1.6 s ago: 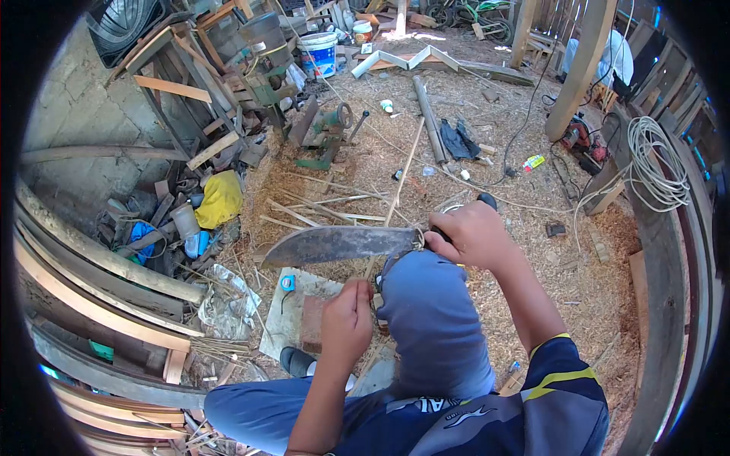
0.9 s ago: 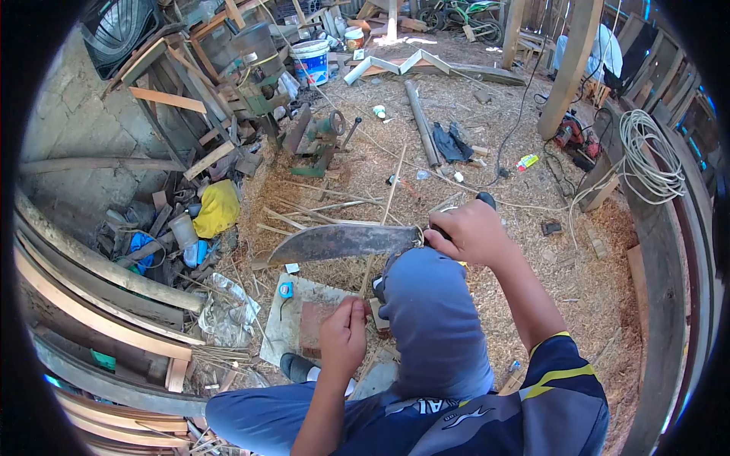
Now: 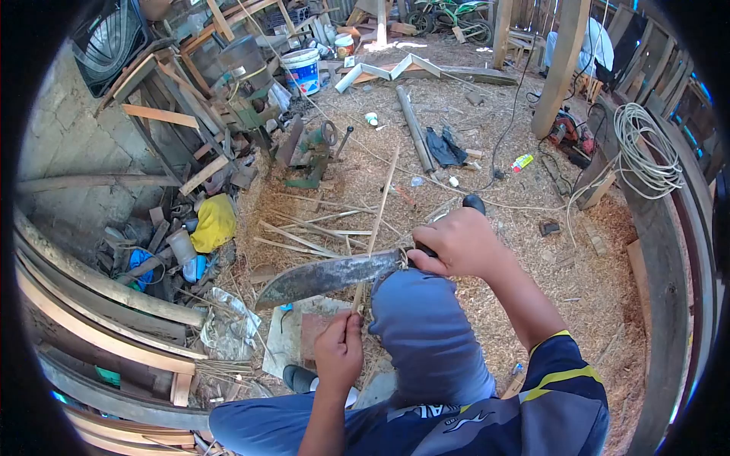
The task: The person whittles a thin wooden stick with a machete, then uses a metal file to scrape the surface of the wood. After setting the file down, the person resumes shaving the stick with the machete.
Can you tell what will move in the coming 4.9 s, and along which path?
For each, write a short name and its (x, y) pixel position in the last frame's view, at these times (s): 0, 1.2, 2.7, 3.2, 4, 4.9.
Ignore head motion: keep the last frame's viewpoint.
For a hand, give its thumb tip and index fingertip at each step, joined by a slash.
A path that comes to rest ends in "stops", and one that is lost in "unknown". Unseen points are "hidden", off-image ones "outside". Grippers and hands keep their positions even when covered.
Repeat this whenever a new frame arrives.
machete with black handle: (363, 268) (356, 265) (282, 260) (275, 315) (289, 349) (291, 351)
thin wooden stick: (363, 287) (360, 289) (252, 337) (265, 354) (275, 367) (280, 368)
left hand: (354, 317)/(358, 318) (355, 312)/(356, 315) (256, 350)/(262, 344) (264, 348)/(274, 344) (278, 361)/(278, 359) (282, 360)/(284, 362)
right hand: (411, 257)/(432, 244) (408, 254)/(428, 247) (309, 259)/(358, 260) (284, 330)/(311, 337) (307, 362)/(325, 358) (311, 354)/(332, 355)

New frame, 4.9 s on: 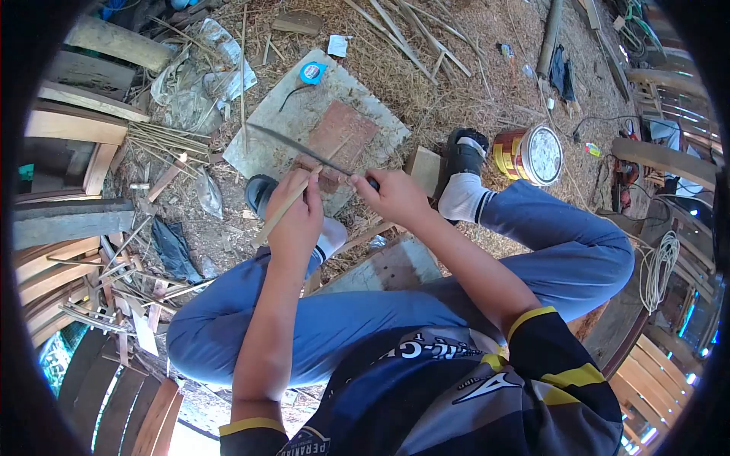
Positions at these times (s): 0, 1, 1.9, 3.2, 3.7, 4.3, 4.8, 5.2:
machete with black handle: (316, 156) (335, 156) (340, 157) (326, 159) (330, 162) (322, 160) (355, 152) (343, 159)
thin wooden stick: (301, 188) (310, 186) (316, 192) (310, 192) (317, 184) stops
left hand: (314, 177)/(311, 179) (324, 177)/(318, 178) (330, 179)/(324, 174) (325, 182)/(320, 177) (328, 183)/(323, 178) (325, 181)/(320, 179) (330, 180)/(324, 176) (330, 178)/(322, 176)
right hand: (354, 179)/(374, 191) (368, 180)/(385, 187) (375, 179)/(391, 187) (370, 184)/(384, 190) (370, 185)/(383, 191) (367, 187)/(384, 192) (388, 176)/(402, 185) (381, 182)/(395, 186)

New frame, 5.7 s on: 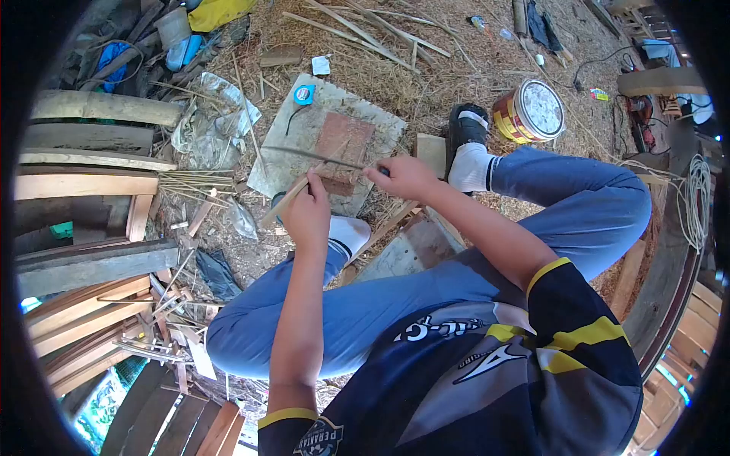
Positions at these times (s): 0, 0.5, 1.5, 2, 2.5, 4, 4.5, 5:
machete with black handle: (327, 160) (344, 155) (337, 159) (343, 157) (337, 157) (342, 153) (328, 162) (374, 148)
left hand: (314, 173)/(311, 180) (316, 170)/(312, 176) (321, 174)/(318, 177) (311, 174)/(311, 187) (313, 170)/(312, 183) (303, 170)/(304, 179) (301, 170)/(302, 179) (296, 168)/(299, 177)
right hand: (366, 173)/(385, 178) (377, 169)/(396, 174) (376, 171)/(395, 175) (374, 170)/(391, 176) (373, 171)/(393, 178) (370, 168)/(388, 177) (365, 176)/(389, 181) (398, 161)/(416, 171)

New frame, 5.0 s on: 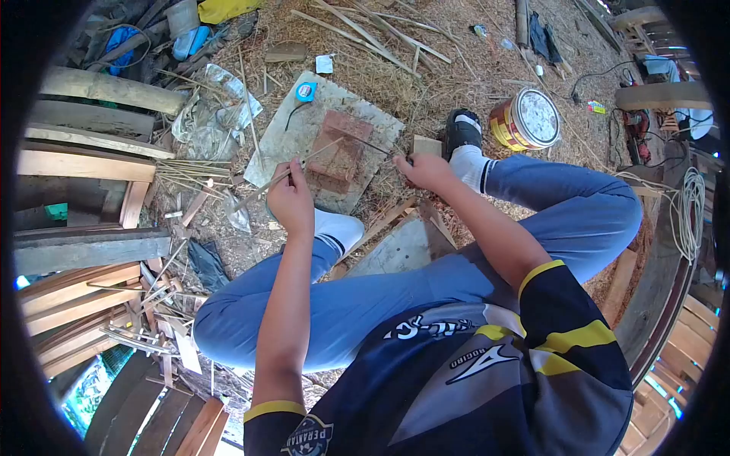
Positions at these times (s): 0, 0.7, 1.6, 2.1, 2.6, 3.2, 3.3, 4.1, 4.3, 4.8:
machete with black handle: (372, 146) (371, 146) (369, 152) (349, 163) (377, 151) (365, 164) (375, 154) (377, 155) (381, 154) (370, 164)
thin wooden stick: (291, 170) (292, 172) (294, 178) (292, 181) (295, 179) (302, 181) stops
left hand: (295, 159)/(297, 168) (299, 162)/(299, 170) (304, 166)/(305, 170) (303, 170)/(304, 174) (304, 171)/(304, 174) (308, 174)/(308, 176) (310, 174)/(309, 176) stops
right hand: (394, 160)/(411, 171) (397, 162)/(413, 172) (399, 169)/(416, 175) (388, 177)/(406, 182) (400, 167)/(417, 177) (395, 178)/(412, 185) (400, 171)/(417, 180) (401, 173)/(417, 178) (402, 173)/(417, 180) (401, 180)/(419, 187)

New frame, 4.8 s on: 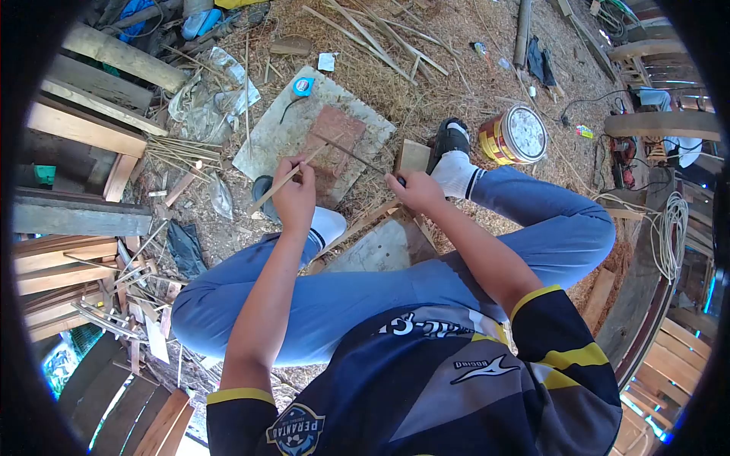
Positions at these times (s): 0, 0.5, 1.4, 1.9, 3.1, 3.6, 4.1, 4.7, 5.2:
machete with black handle: (360, 160) (370, 150) (358, 124) (367, 109) (582, 79) (562, 94) (540, 98) (540, 98) (547, 90)
thin wooden stick: (295, 170) (293, 164) (241, 129) (261, 108) (543, 64) (576, 77) (540, 86) (532, 95) (460, 167)
left hand: (304, 165)/(303, 163) (301, 157)/(299, 159) (266, 128)/(279, 147) (329, 145)/(339, 152) (533, 81)/(533, 94) (562, 96)/(561, 112) (528, 107)/(523, 112) (512, 131)/(510, 148) (441, 197)/(438, 214)
right hand: (389, 177)/(405, 187) (394, 167)/(409, 181) (359, 185)/(372, 181) (360, 178)/(370, 173) (624, 145)/(632, 141) (596, 142)/(598, 143) (576, 120)/(583, 131) (580, 123)/(590, 137) (588, 132)/(589, 145)

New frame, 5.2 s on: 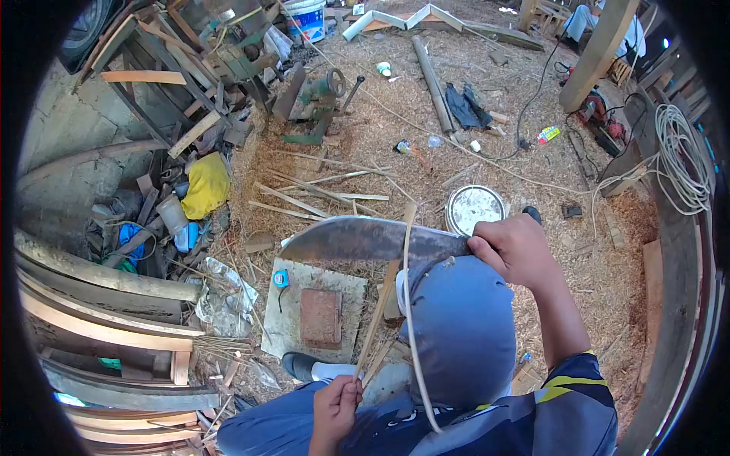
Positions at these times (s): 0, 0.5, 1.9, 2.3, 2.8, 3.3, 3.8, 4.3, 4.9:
machete with black handle: (399, 241) (366, 256) (362, 252) (372, 263) (411, 216) (376, 245) (374, 251) (400, 231) (379, 246)
thin wooden stick: (367, 348) (376, 278) (382, 266) (389, 276) (351, 361) (385, 272) (385, 278) (354, 360) (376, 287)
left hand: (350, 383)/(359, 390) (362, 302)/(376, 310) (371, 266)/(381, 279) (385, 284)/(389, 289) (343, 381)/(348, 384) (374, 285)/(383, 290) (377, 296)/(381, 292) (349, 375)/(352, 377) (369, 309)/(370, 308)
right hand: (470, 244)/(487, 248) (436, 259)/(454, 256) (419, 258)/(442, 246) (432, 253)/(450, 249) (477, 238)/(480, 243) (440, 252)/(449, 249) (439, 251)/(451, 249) (468, 242)/(478, 245) (441, 255)/(452, 251)

